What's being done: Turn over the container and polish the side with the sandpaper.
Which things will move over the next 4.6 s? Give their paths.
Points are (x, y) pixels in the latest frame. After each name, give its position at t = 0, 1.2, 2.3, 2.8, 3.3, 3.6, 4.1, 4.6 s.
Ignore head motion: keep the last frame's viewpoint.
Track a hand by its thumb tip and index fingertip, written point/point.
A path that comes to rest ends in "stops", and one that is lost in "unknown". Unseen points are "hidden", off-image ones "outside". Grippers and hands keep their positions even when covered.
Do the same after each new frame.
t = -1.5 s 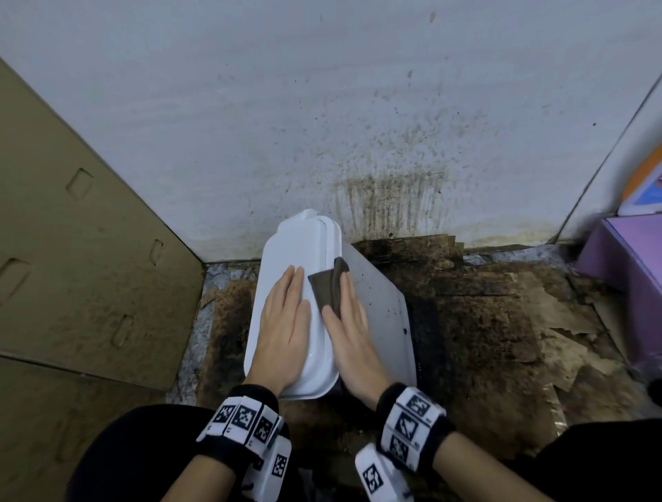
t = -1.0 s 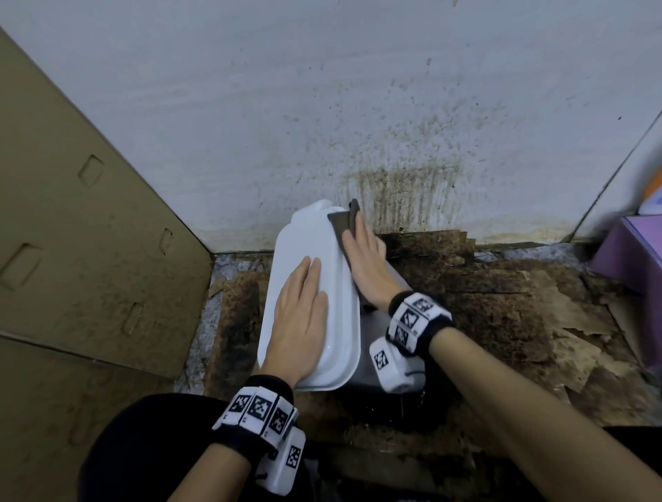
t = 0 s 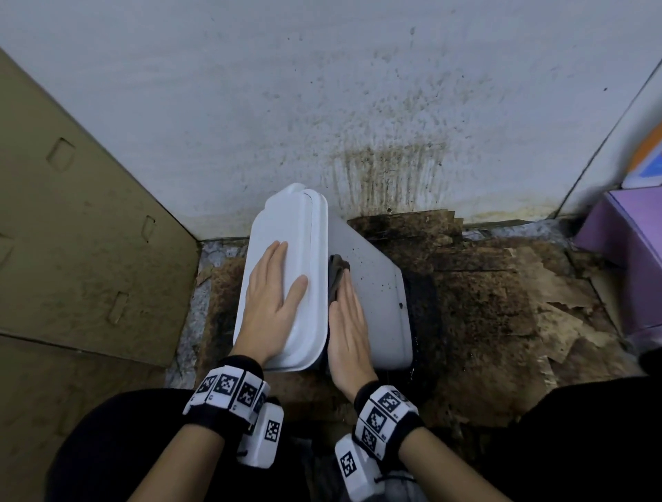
folded dark sandpaper: (337, 275) (384, 307) (363, 300) (393, 315) (344, 294) (336, 287) (374, 304) (381, 305)
left hand: (301, 277)/(284, 243) (286, 278)/(274, 245) stops
right hand: (335, 302)/(343, 272) (382, 324)/(389, 302) (365, 322)/(367, 295) (390, 327)/(399, 308) (340, 310)/(346, 281) (335, 312)/(336, 281) (377, 324)/(377, 298) (374, 325)/(381, 299)

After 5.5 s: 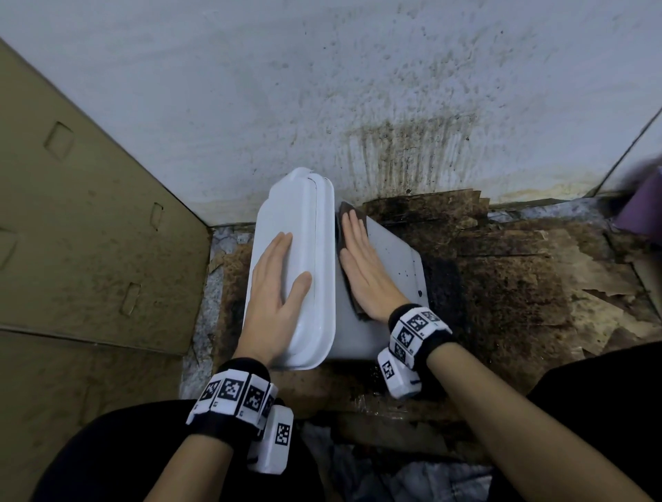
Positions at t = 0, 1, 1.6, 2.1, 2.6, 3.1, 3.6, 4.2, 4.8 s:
white lidded plastic bin: (327, 275) (335, 274) (340, 275) (339, 274) (335, 272) (333, 272) (332, 273) (339, 274) (340, 274)
folded dark sandpaper: (350, 226) (405, 265) (355, 245) (384, 251) (409, 268) (354, 248) (351, 249) (395, 275) (365, 278)
right hand: (343, 249)/(347, 217) (404, 261)/(412, 247) (349, 253)/(354, 226) (380, 260)/(387, 236) (405, 273)/(407, 263) (343, 255)/(355, 233) (348, 267)/(355, 236) (390, 289)/(396, 264) (368, 314)/(368, 277)

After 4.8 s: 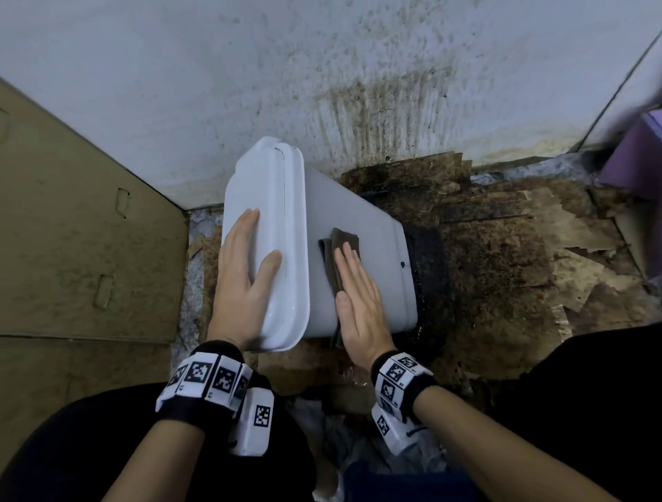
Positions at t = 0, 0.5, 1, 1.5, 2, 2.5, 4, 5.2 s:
white lidded plastic bin: (310, 250) (312, 251) (312, 250) (302, 250) (305, 251) (309, 250) (309, 254) (340, 252)
folded dark sandpaper: (339, 253) (396, 273) (356, 260) (319, 195) (326, 188) (329, 234) (336, 247) (398, 213)
left hand: (272, 252)/(256, 211) (270, 253)/(254, 212) (272, 250)/(256, 211) (269, 250)/(253, 212) (270, 251)/(254, 212) (276, 252)/(259, 212) (287, 249)/(268, 208) (333, 228)/(316, 188)
right hand: (344, 290)/(342, 252) (392, 292)/(400, 269) (351, 287)/(354, 253) (315, 223)/(318, 189) (319, 218)/(324, 186) (324, 271)/(329, 234) (331, 284)/(333, 249) (404, 235)/(407, 204)

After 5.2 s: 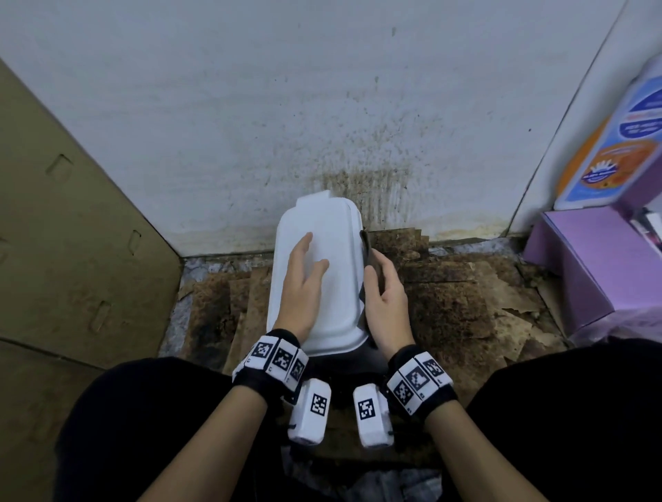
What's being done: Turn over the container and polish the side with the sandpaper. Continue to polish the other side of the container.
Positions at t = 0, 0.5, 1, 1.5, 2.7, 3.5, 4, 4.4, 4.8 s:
white lidded plastic bin: (325, 277) (347, 282) (352, 285) (355, 282) (359, 283) (346, 285) (340, 284) (341, 286) (355, 293)
folded dark sandpaper: (366, 253) (397, 258) (371, 248) (373, 237) (409, 286) (394, 269) (406, 223) (408, 223) (437, 254)
left hand: (321, 258)/(311, 232) (305, 271)/(285, 256) (339, 292)/(296, 268) (339, 293)/(298, 269) (345, 291)/(320, 279) (317, 278)/(288, 275) (312, 300)/(286, 318) (302, 304)/(290, 321) (289, 273)/(284, 281)
right hand: (370, 267)/(373, 248) (400, 271)/(402, 251) (376, 276)/(369, 248) (369, 263)/(369, 233) (381, 290)/(419, 272) (370, 267)/(408, 258) (381, 213)/(409, 211) (382, 218)/(407, 210) (415, 248)/(458, 248)

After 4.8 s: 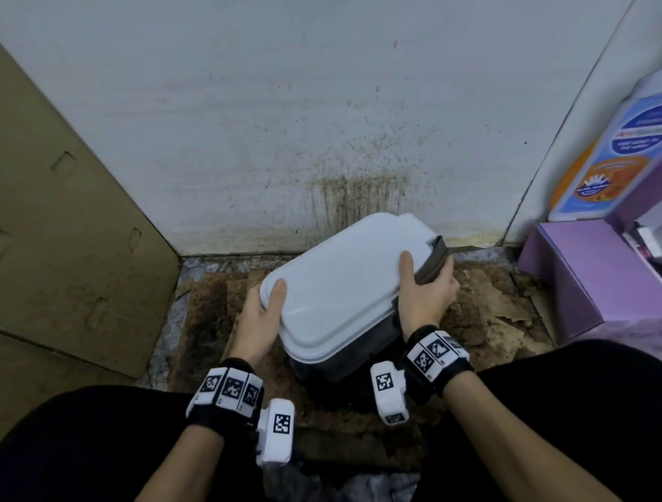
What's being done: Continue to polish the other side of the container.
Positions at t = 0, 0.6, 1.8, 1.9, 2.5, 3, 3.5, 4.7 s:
white lidded plastic bin: (350, 296) (360, 303) (369, 301) (369, 300) (364, 302) (376, 300) (374, 300) (361, 303)
folded dark sandpaper: (431, 261) (454, 270) (467, 278) (468, 274) (468, 239) (340, 262) (362, 261) (457, 258)
left hand: (286, 275)/(281, 283) (295, 280)/(281, 283) (306, 270)/(298, 263) (304, 270)/(298, 263) (306, 271)/(297, 267) (288, 276)/(274, 266) (287, 277)/(277, 267) (278, 275)/(265, 259)
right hand: (409, 254)/(452, 256) (446, 259)/(469, 267) (467, 272)/(476, 266) (472, 274)/(476, 268) (468, 248)/(476, 228) (326, 282)/(337, 247) (349, 282)/(357, 253) (448, 253)/(453, 245)

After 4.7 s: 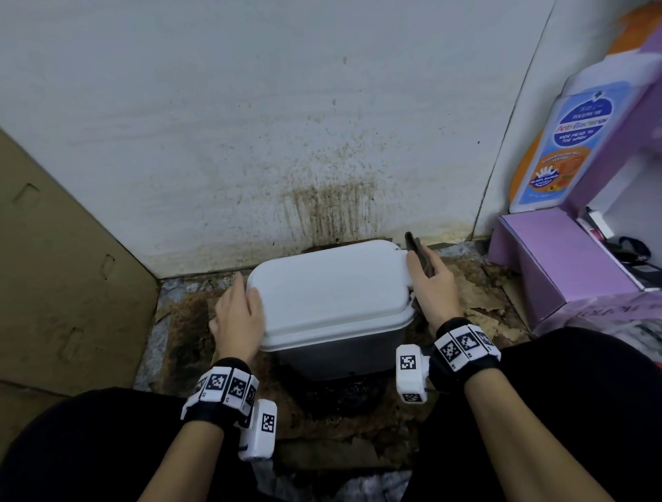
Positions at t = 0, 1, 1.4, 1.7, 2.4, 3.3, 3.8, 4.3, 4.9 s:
white lidded plastic bin: (333, 306) (283, 305) (282, 306) (281, 302) (275, 299) (269, 304) stops
folded dark sandpaper: (419, 255) (340, 270) (307, 268) (298, 271) (315, 277) (287, 270) (351, 300) (316, 279) (342, 294)
left hand: (250, 287)/(238, 273) (316, 261)/(319, 238) (288, 255)/(299, 239) (276, 254)/(288, 239) (262, 254)/(273, 233) (254, 259)/(266, 240) (246, 257)/(262, 239) (248, 257)/(262, 240) (243, 260)/(258, 241)
right hand: (408, 251)/(416, 243) (351, 241)/(342, 243) (314, 264)/(311, 252) (302, 278)/(298, 252) (323, 289)/(322, 268) (293, 287)/(290, 260) (357, 305)/(357, 289) (313, 291)/(312, 267) (346, 303)/(346, 284)

